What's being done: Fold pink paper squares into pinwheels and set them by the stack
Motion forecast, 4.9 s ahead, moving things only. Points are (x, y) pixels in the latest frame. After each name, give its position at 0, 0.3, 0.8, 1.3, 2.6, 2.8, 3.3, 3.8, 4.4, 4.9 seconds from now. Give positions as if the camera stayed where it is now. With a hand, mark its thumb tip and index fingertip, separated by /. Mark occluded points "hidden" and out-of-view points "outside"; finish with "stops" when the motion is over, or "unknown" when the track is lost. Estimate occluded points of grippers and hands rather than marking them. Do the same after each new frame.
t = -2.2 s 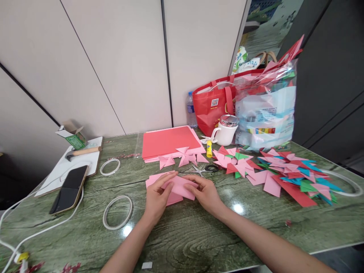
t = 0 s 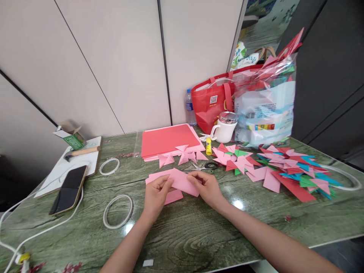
pink paper square: (183, 182) (182, 185) (185, 183) (186, 182) (179, 176) (179, 176) (182, 179) (178, 175) (186, 182) (186, 185)
left hand: (175, 180)/(176, 174) (176, 182)/(179, 173) (176, 182)/(181, 174) (176, 183)/(180, 173) (172, 179)/(169, 167) (176, 181)/(170, 167) (180, 185)/(177, 169) (176, 182)/(170, 166) (173, 192)/(185, 179) (170, 179)/(175, 172)
right hand: (188, 177)/(187, 181) (187, 179)/(185, 183) (184, 185)/(188, 166) (184, 188)/(187, 168) (185, 183)/(186, 175) (185, 183)/(188, 169) (184, 186)/(187, 168) (189, 179)/(188, 169) (191, 169)/(182, 177) (189, 180)/(189, 172)

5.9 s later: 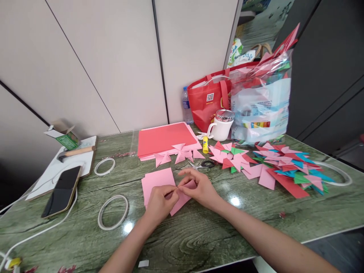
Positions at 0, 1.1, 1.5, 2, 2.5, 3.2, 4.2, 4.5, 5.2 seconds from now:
pink paper square: (181, 196) (170, 180) (173, 177) (180, 181) (173, 181) (172, 179) (176, 181) (176, 183) (178, 187)
left hand: (176, 192)/(180, 201) (161, 176)/(162, 178) (166, 177)/(168, 179) (184, 193)/(174, 169) (172, 182)/(171, 184) (170, 181)/(170, 171) (172, 181)/(165, 165) (172, 182)/(169, 174) (176, 185)/(171, 175)
right hand: (181, 188)/(179, 176) (189, 170)/(190, 168) (181, 182)/(179, 182) (179, 184)/(183, 183) (181, 182)/(182, 174) (179, 193)/(176, 184) (180, 183)/(183, 167) (179, 185)/(181, 176) (179, 184)/(179, 180)

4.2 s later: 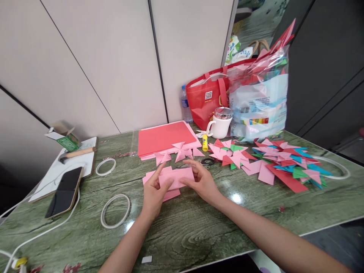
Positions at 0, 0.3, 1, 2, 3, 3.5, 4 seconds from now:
pink paper square: (176, 179) (176, 181) (179, 184) (179, 184) (179, 183) (178, 182) (181, 186)
left hand: (173, 179)/(165, 163) (172, 180)/(169, 173) (177, 182)/(172, 173) (173, 179)/(174, 176) (169, 177)/(171, 175) (168, 176)/(170, 174) (173, 179)/(175, 177)
right hand: (181, 181)/(183, 165) (180, 182)/(181, 174) (180, 182)/(179, 178) (180, 181)/(180, 178) (181, 178)/(184, 177) (183, 175)/(186, 175) (180, 180)/(181, 179)

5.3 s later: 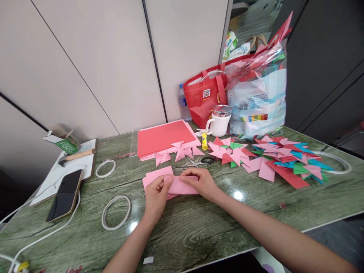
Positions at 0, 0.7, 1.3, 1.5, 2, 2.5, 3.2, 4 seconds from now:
pink paper square: (181, 185) (181, 182) (180, 181) (181, 180) (181, 180) (183, 180) (183, 183) (179, 175)
left hand: (173, 179)/(176, 176) (177, 182)/(176, 176) (183, 187)/(181, 182) (181, 185)/(178, 182) (178, 184)/(176, 181) (175, 180)/(176, 176) (176, 185)/(181, 180) (172, 180)/(173, 172)
right hand: (181, 178)/(180, 180) (182, 176)/(183, 177) (183, 175)/(183, 177) (183, 174)/(184, 176) (183, 174)/(184, 176) (184, 174)/(184, 175) (181, 178)/(180, 170) (180, 183)/(180, 176)

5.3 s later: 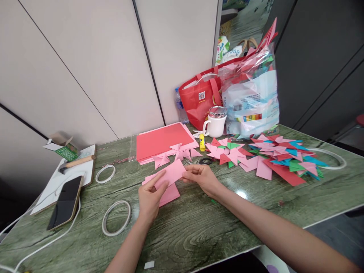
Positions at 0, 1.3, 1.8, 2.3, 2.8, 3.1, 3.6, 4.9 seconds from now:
pink paper square: (170, 174) (169, 175) (179, 175) (181, 174) (177, 178) (181, 176) (179, 170) (173, 170)
left hand: (168, 182)/(163, 171) (168, 180)/(151, 161) (179, 191)/(179, 177) (177, 186)/(176, 171) (162, 176)/(159, 169) (158, 176)/(156, 168) (182, 194)/(178, 173) (174, 184)/(163, 168)
right hand: (184, 174)/(182, 170) (182, 172)/(181, 168) (183, 171)/(183, 164) (182, 174)/(181, 160) (187, 181)/(183, 154) (188, 178)/(180, 167) (186, 179)/(179, 163) (179, 185)/(180, 175)

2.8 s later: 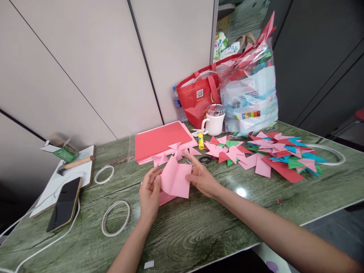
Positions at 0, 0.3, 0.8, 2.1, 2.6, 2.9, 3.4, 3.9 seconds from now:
pink paper square: (176, 177) (180, 175) (177, 170) (172, 170) stops
left hand: (160, 176)/(157, 169) (156, 176)/(154, 168) (180, 193)/(177, 173) (172, 183)/(161, 168) (171, 182)/(164, 171) (170, 182)/(164, 170) (170, 183)/(164, 171) (171, 183)/(168, 176)
right hand: (185, 180)/(181, 153) (186, 177)/(179, 166) (184, 178)/(178, 163) (177, 185)/(178, 174) (178, 182)/(180, 181) (178, 181)/(180, 182) (179, 182)/(178, 182) (180, 181)/(176, 180)

